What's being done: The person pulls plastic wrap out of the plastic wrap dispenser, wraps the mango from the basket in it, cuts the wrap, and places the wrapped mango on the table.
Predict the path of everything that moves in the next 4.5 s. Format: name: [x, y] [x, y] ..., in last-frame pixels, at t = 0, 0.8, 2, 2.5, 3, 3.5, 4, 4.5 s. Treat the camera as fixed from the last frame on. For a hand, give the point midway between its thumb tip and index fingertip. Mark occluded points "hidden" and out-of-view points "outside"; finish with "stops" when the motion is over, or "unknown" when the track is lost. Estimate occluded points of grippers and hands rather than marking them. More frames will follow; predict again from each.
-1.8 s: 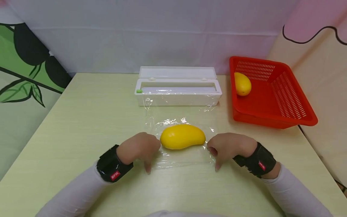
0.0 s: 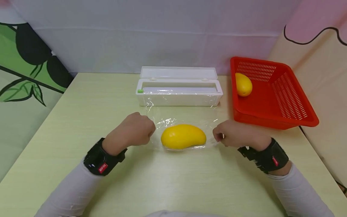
yellow mango: [183, 137] [183, 137] [184, 132] [185, 131] [186, 129] [185, 128] stops
clear plastic wrap sheet: [183, 125] [184, 123] [183, 123] [184, 122] [185, 121] [185, 120] stops
left hand: [139, 134] [152, 123] [161, 117] [161, 115] [165, 126] [168, 128] stops
right hand: [215, 142] [206, 128] [196, 124] [197, 122] [196, 125] [197, 127] [194, 131] [194, 126]

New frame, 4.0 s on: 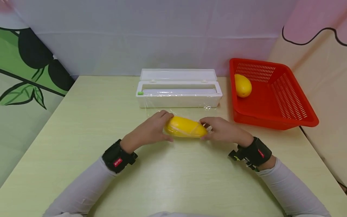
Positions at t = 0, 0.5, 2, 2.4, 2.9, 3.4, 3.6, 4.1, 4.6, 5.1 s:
yellow mango: [185, 128] [184, 127] [184, 117] [184, 116] [184, 117] [184, 117] [184, 116] stops
clear plastic wrap sheet: [184, 121] [183, 119] [182, 111] stops
left hand: [168, 128] [168, 127] [164, 114] [164, 113] [165, 115] [164, 123] [163, 122] [162, 118] [164, 110] [166, 114]
right hand: [193, 132] [193, 127] [197, 115] [194, 117] [192, 120] [191, 120] [191, 121] [191, 117] stops

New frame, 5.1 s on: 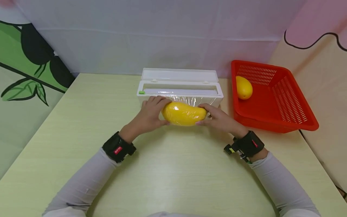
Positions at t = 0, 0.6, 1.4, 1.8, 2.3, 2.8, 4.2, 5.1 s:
yellow mango: [184, 114] [182, 115] [181, 111] [181, 106] [181, 105] [181, 104] stops
clear plastic wrap sheet: [183, 109] [182, 110] [181, 108] [181, 104] [181, 103] [181, 103] stops
left hand: [166, 113] [165, 116] [167, 111] [165, 107] [165, 105] [166, 106] [164, 107] [162, 108]
right hand: [191, 116] [189, 117] [190, 113] [190, 104] [187, 106] [187, 107] stops

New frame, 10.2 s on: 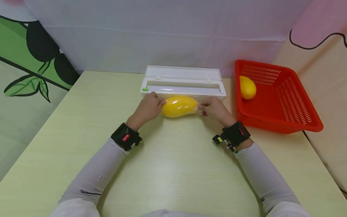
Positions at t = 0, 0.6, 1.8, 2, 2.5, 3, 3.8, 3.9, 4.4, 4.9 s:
yellow mango: [180, 106] [180, 106] [182, 107] [182, 107] [170, 109] stops
clear plastic wrap sheet: [180, 104] [180, 104] [181, 105] [181, 105] [181, 105] [160, 110] stops
left hand: [160, 103] [161, 101] [161, 106] [161, 107] [157, 102] [136, 85] [142, 89] [141, 90] [142, 92] [143, 94]
right hand: [192, 108] [193, 107] [194, 107] [194, 108] [195, 106] [184, 99] [151, 84] [147, 85] [140, 91] [140, 90]

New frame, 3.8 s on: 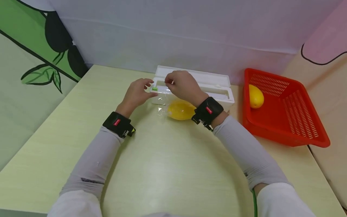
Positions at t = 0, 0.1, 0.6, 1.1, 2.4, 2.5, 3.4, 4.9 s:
green sliding cutter of the wrap dispenser: [155, 89] [155, 89] [155, 89] [155, 89] [157, 90] [158, 89] [164, 90] [168, 91]
right hand: [161, 85] [157, 85] [150, 90] [150, 89] [155, 92] [156, 92] [161, 92] [164, 93]

